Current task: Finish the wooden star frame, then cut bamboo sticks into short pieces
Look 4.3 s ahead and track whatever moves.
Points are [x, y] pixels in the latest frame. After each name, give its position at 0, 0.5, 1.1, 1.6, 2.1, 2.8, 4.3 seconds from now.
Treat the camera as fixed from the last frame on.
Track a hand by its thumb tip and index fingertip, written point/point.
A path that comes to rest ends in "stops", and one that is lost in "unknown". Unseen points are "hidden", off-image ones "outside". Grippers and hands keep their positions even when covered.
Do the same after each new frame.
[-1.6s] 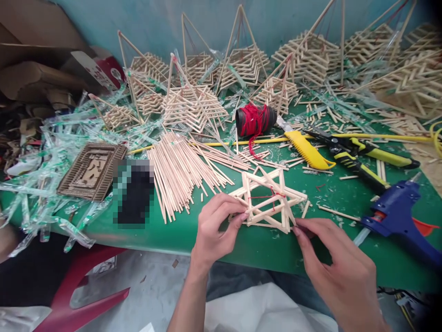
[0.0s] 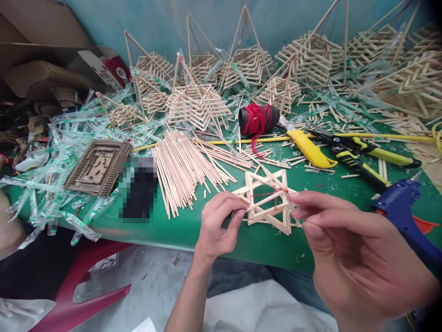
right hand: [300, 224]/[307, 223] [317, 226]/[330, 219] [374, 235]/[350, 261] [313, 212]/[307, 214] [313, 214]/[310, 192] [414, 217]/[401, 243] [293, 201]/[294, 195]

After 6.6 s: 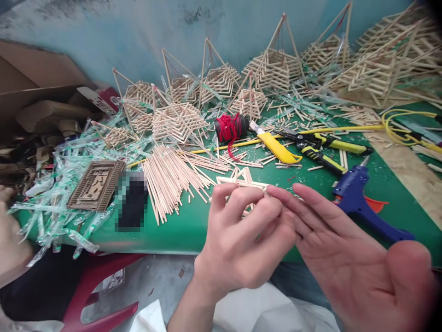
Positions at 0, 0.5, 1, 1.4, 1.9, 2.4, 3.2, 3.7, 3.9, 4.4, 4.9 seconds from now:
wooden stick star frame with red marks: [242, 187] [242, 187] [242, 187] [242, 187] [233, 197] [231, 196] [234, 196] [234, 197] [234, 197] [230, 198] [228, 196]
left hand: [280, 218]/[289, 232] [198, 184]/[210, 208] unknown
right hand: [413, 245]/[300, 192] [372, 237]/[331, 222] [320, 238]/[309, 255] [281, 244]/[271, 238] [261, 238]/[256, 231] [259, 234]/[257, 230] [277, 241]/[271, 243] [260, 235]/[254, 232] [245, 234]/[240, 228] [233, 222]/[236, 229] [235, 224]/[240, 231]

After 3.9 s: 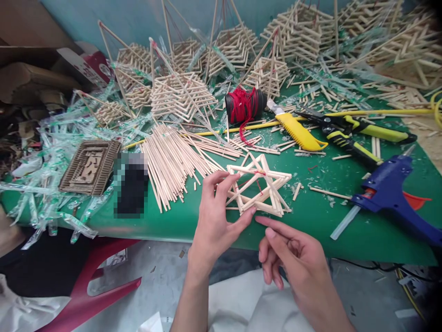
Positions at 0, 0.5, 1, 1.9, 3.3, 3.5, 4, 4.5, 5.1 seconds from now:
left hand: [251, 205]/[243, 177] [248, 216]/[243, 181] [248, 214]/[241, 182] [250, 215]/[242, 184] [251, 217]/[243, 186] [250, 216]/[243, 186] [250, 213]/[244, 188] [250, 213]/[243, 185] [238, 211]/[225, 182]
right hand: [264, 228]/[252, 219] [250, 214]/[249, 220] [252, 216]/[254, 223] [280, 237]/[277, 235] [260, 218]/[259, 208] [260, 211]/[260, 207] [259, 206]/[264, 212] [276, 227]/[277, 241] [335, 218]/[344, 220]

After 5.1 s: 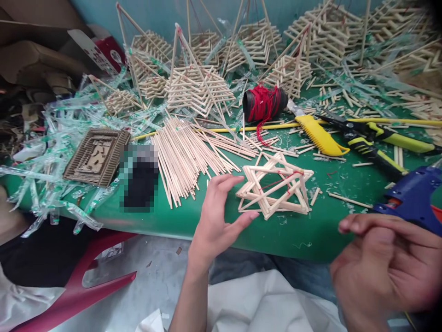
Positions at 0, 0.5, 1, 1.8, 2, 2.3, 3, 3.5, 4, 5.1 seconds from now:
left hand: [258, 211]/[247, 181] [245, 194]/[246, 184] [255, 189]/[253, 190] [243, 182]/[241, 194] [236, 182]/[233, 191] [232, 184]/[233, 197] [269, 206]/[259, 174] [269, 208]/[257, 176] [226, 185]/[234, 178] [232, 193]/[234, 197]
right hand: [369, 226]/[380, 228] [298, 219]/[322, 190] [296, 215]/[310, 192] [299, 215]/[307, 196] [306, 214]/[309, 197] [309, 204]/[308, 198] [312, 200]/[312, 199] [312, 199]/[311, 202] [344, 200]/[333, 225] [299, 208]/[310, 186]

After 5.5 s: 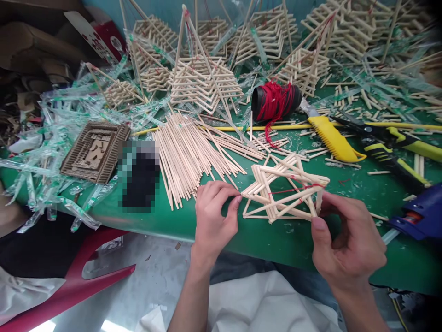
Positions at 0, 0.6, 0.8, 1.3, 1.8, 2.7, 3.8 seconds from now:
left hand: [238, 194]/[241, 200] [238, 197]/[240, 203] [238, 197]/[241, 204] [238, 198]/[243, 204] [232, 197]/[233, 205] [229, 196]/[230, 216] [235, 197]/[241, 189]
right hand: [311, 217]/[322, 192] [312, 217]/[316, 205] [310, 217]/[314, 205] [308, 218]/[316, 205] [306, 216]/[318, 204] [329, 220]/[322, 205] [332, 217]/[328, 213]

